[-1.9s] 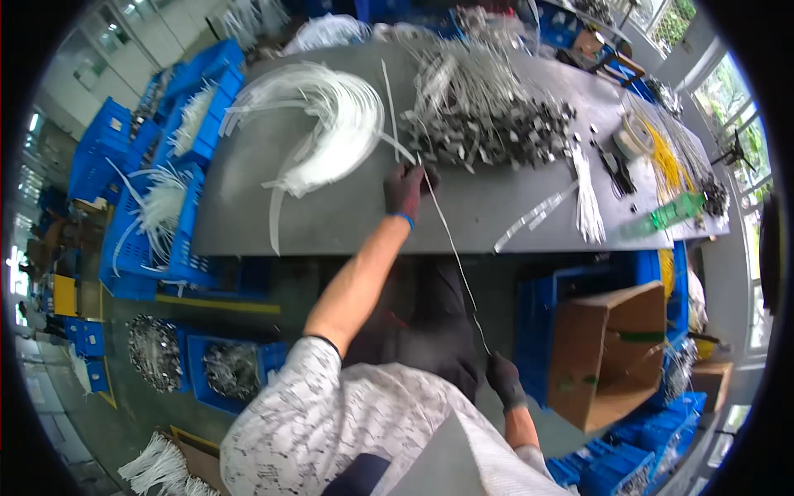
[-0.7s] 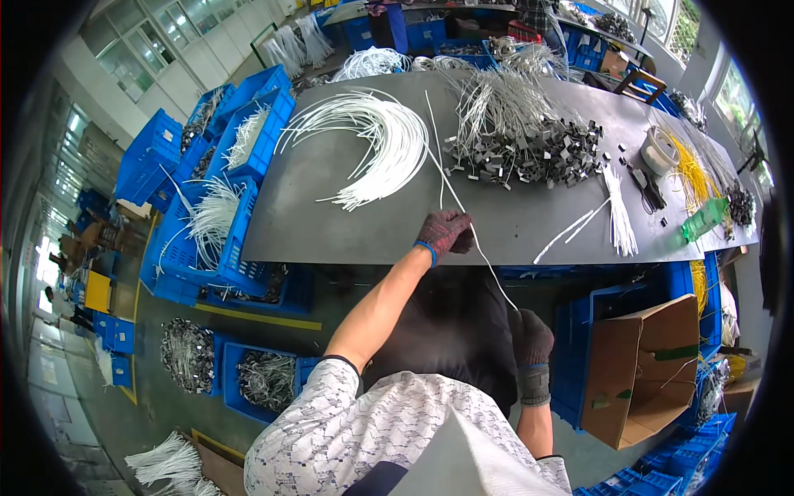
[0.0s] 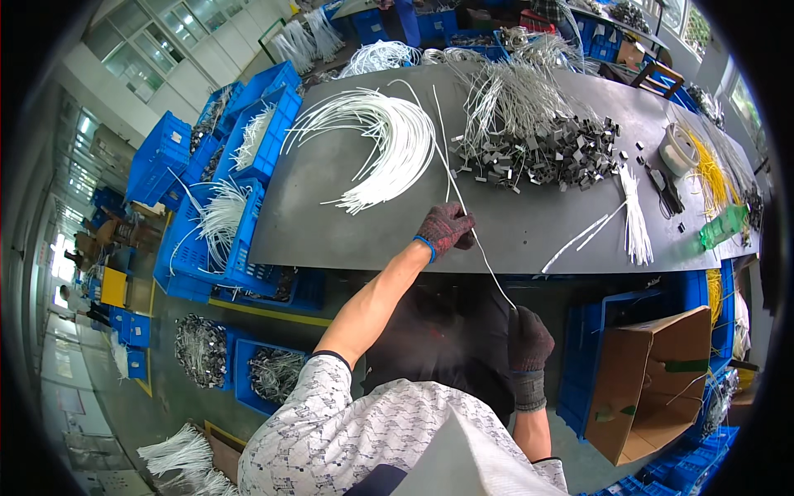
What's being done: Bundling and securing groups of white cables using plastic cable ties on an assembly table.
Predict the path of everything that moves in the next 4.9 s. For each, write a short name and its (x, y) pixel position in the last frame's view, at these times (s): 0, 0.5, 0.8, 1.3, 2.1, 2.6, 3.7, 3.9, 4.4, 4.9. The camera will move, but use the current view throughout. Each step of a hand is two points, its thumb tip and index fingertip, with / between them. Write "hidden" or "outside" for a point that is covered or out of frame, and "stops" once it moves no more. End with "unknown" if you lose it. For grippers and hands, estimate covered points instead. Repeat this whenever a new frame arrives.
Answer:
white plastic tube: (435, 143) (451, 123) (445, 158) (470, 180) (432, 171) stops
metal tie with buckle: (493, 274) (493, 279) (500, 290) (489, 292) (436, 243) stops
white plastic tube: hidden hidden hidden hidden hidden hidden hidden (368, 210) (222, 139) (406, 154)
metal tie with buckle: hidden hidden hidden hidden hidden hidden (550, 210) (542, 247) (540, 266) (508, 263)
left hand: (475, 219)/(472, 222) (483, 224)/(483, 229) (495, 252)/(490, 256) (491, 283)/(490, 282) (415, 202)/(415, 196) (379, 194)/(378, 191) (366, 241)/(368, 241) (373, 255)/(380, 253) (226, 217)/(240, 178) (487, 203)/(490, 204)
right hand: (517, 314)/(519, 312) (507, 305)/(499, 303) (522, 284)/(498, 285) (506, 267)/(485, 269) (495, 243)/(487, 250) (493, 244)/(487, 252) (531, 265)/(531, 265) (539, 363)/(541, 361) (530, 377)/(529, 377) (527, 366)/(527, 367)

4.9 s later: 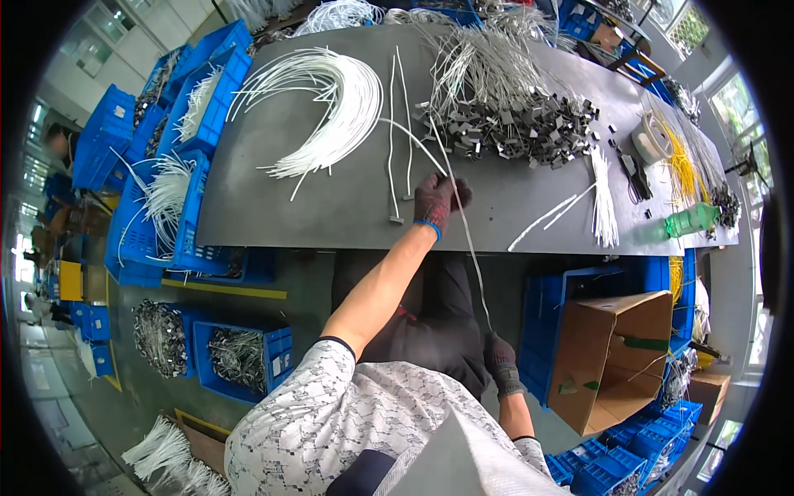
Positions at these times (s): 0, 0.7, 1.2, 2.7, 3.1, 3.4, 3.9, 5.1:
white plastic tube: (366, 122) (417, 124) (386, 101) (417, 135) stops
metal tie with buckle: (469, 236) (498, 274) (478, 265) (382, 211) stops
left hand: (453, 177)/(456, 178) (470, 215)/(468, 220) (469, 217)/(470, 220) (322, 177)/(314, 178) (311, 178)/(301, 165) (303, 166)/(296, 160) (301, 166)/(295, 167) (304, 211)/(307, 209)
right hand: (489, 339)/(489, 340) (500, 357)/(498, 358) (493, 269)/(483, 270) (482, 193)/(496, 187) (468, 161)/(474, 154) (457, 179)/(464, 171) (457, 183)/(463, 173) (461, 182)/(464, 179)

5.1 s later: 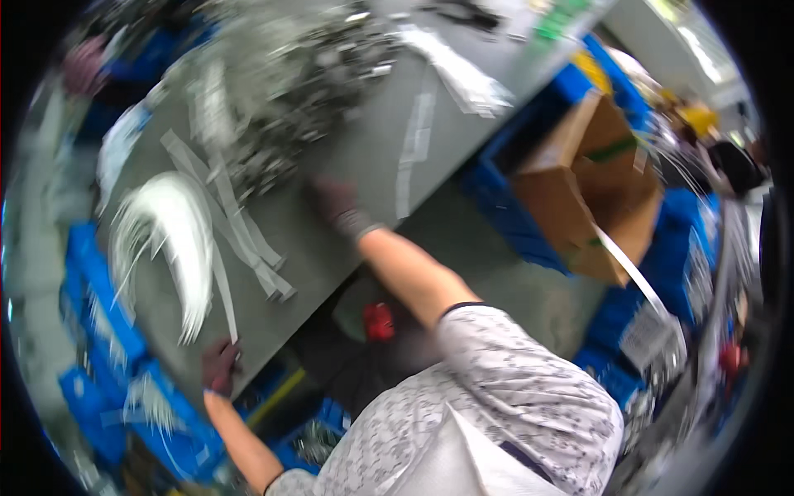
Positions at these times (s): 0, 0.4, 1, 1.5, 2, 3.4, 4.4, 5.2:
white plastic tube: (221, 273) (74, 357) (218, 254) (221, 255) (220, 251) (158, 258) (242, 255) (220, 232)
metal tie with buckle: hidden hidden hidden hidden (312, 180) (380, 226) (387, 310) hidden
left hand: (232, 348)/(233, 341) (166, 487)/(182, 492) (253, 288)/(250, 290) (256, 288)/(250, 286) (256, 285)/(251, 284) (246, 224)/(257, 222) (382, 279)/(384, 273) (259, 228)/(235, 235)
right hand: (312, 190)/(312, 182) (312, 186)/(312, 172) (285, 173)/(297, 156) (303, 158)/(303, 149) (343, 207)/(360, 204) (488, 291)/(488, 290) (377, 265)/(372, 258) (359, 195)/(359, 187)

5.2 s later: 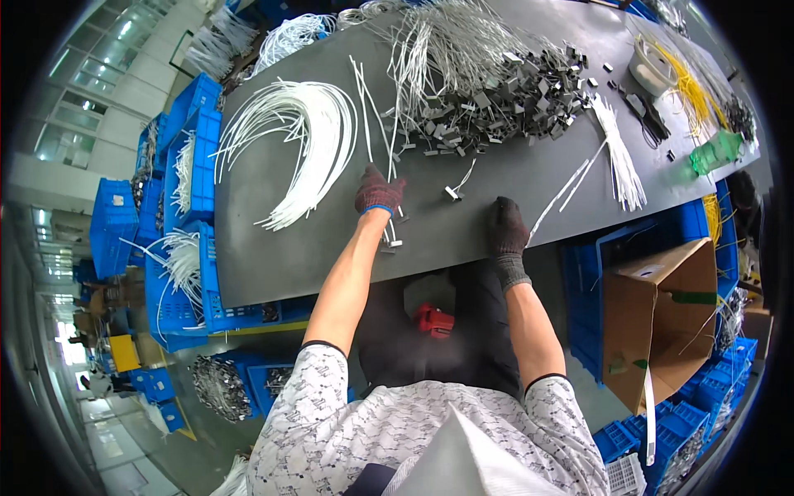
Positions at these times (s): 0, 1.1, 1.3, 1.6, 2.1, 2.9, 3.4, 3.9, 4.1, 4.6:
white plastic tube: hidden hidden hidden hidden hidden (378, 216) (442, 118) (449, 123) (467, 133) (414, 159)
metal tie with buckle: hidden hidden hidden hidden (500, 170) (541, 265) (513, 225) (518, 270) (530, 306) (500, 320)
left hand: (399, 179)/(372, 172) (291, 224)/(278, 221) (297, 230)/(290, 229) (311, 231)/(306, 229) (314, 229)/(310, 225) (387, 288)/(391, 286) (497, 178)/(500, 178) (494, 199)/(495, 198) (520, 273)/(520, 269) (488, 254)/(488, 261)
right hand: (498, 208)/(500, 201) (500, 208)/(503, 200) (501, 207)/(505, 201) (482, 193)/(493, 192) (500, 216)/(507, 209) (536, 376)/(539, 370) (533, 325)/(532, 323) (535, 345)/(534, 343) (535, 355)/(534, 352) (508, 305)/(502, 312)

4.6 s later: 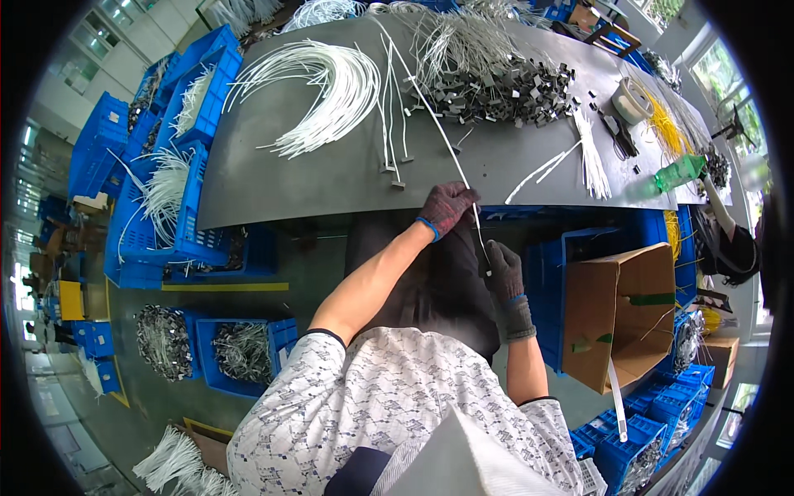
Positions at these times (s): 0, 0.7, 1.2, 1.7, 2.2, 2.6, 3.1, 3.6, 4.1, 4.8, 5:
white plastic tube: (428, 109) (400, 100) (402, 109) (402, 109) (402, 109) (402, 109) (402, 109) (402, 109) (402, 109) hidden hidden
metal tie with buckle: (484, 254) (413, 178) stops
white plastic tube: hidden hidden hidden hidden (318, 158) (355, 136) (238, 10) (377, 99) (379, 103) (428, 120) (420, 121)
metal tie with buckle: (460, 144) (460, 144) (469, 140) (507, 173) (513, 241) (502, 225) (494, 215) (467, 196) (486, 242) stops
left hand: (477, 195)/(476, 204) (419, 169)/(414, 176) (399, 164)/(391, 169) (294, 161)/(294, 163) (298, 184)/(298, 183) (350, 189)/(354, 189) (222, 114)/(226, 103) (451, 141)/(453, 143) (454, 153)/(457, 159) (468, 190)/(467, 199) (477, 213)/(480, 218)
right hand: (491, 245)/(483, 256) (462, 162)/(463, 169) (462, 153)/(466, 162) (508, 248)/(513, 242) (498, 356)/(503, 355) (503, 338)/(502, 335) (497, 325)/(495, 322) (500, 309)/(498, 306) (498, 329)/(496, 325) (499, 240)/(487, 244) (494, 222)/(481, 224)

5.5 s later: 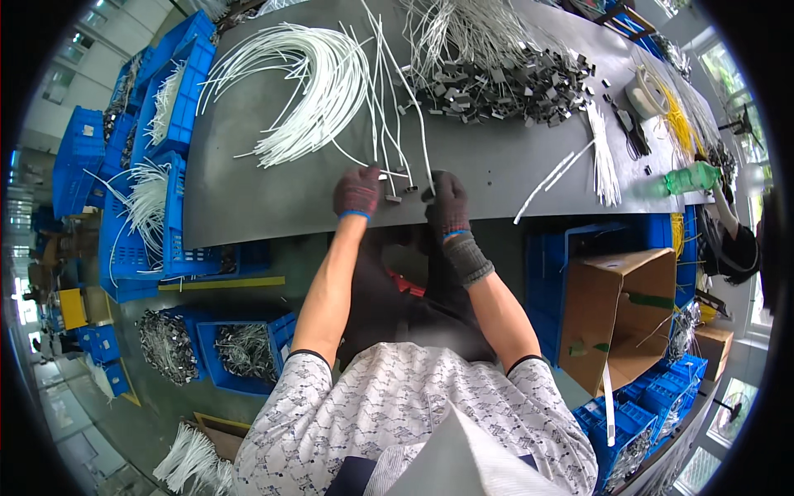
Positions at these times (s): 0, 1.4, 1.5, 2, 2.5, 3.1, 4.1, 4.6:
white plastic tube: (409, 89) (392, 98) (392, 98) (392, 98) (392, 98) hidden hidden hidden
metal tie with buckle: (431, 193) (408, 191) (408, 191) hidden hidden hidden hidden hidden
white plastic tube: (340, 149) (297, 135) (307, 139) (341, 107) (360, 93) (401, 115) (431, 113) (425, 140)
metal tie with buckle: hidden (485, 207) (492, 223) (456, 197) (469, 226) (468, 240) (468, 238) (475, 252)
left hand: (381, 167)/(373, 172) (349, 168)/(357, 169) (391, 180)/(395, 175) (442, 140)/(443, 141) (439, 150)/(440, 147) (445, 177)/(449, 178) (458, 190)/(463, 191) (465, 208)/(469, 209)
right hand: (429, 189)/(429, 180) (502, 324)/(505, 319) (501, 340)/(504, 335) (495, 300)/(496, 297) (496, 315)/(495, 315) (487, 287)/(485, 288) (482, 262)/(473, 271) (488, 231)/(469, 219)

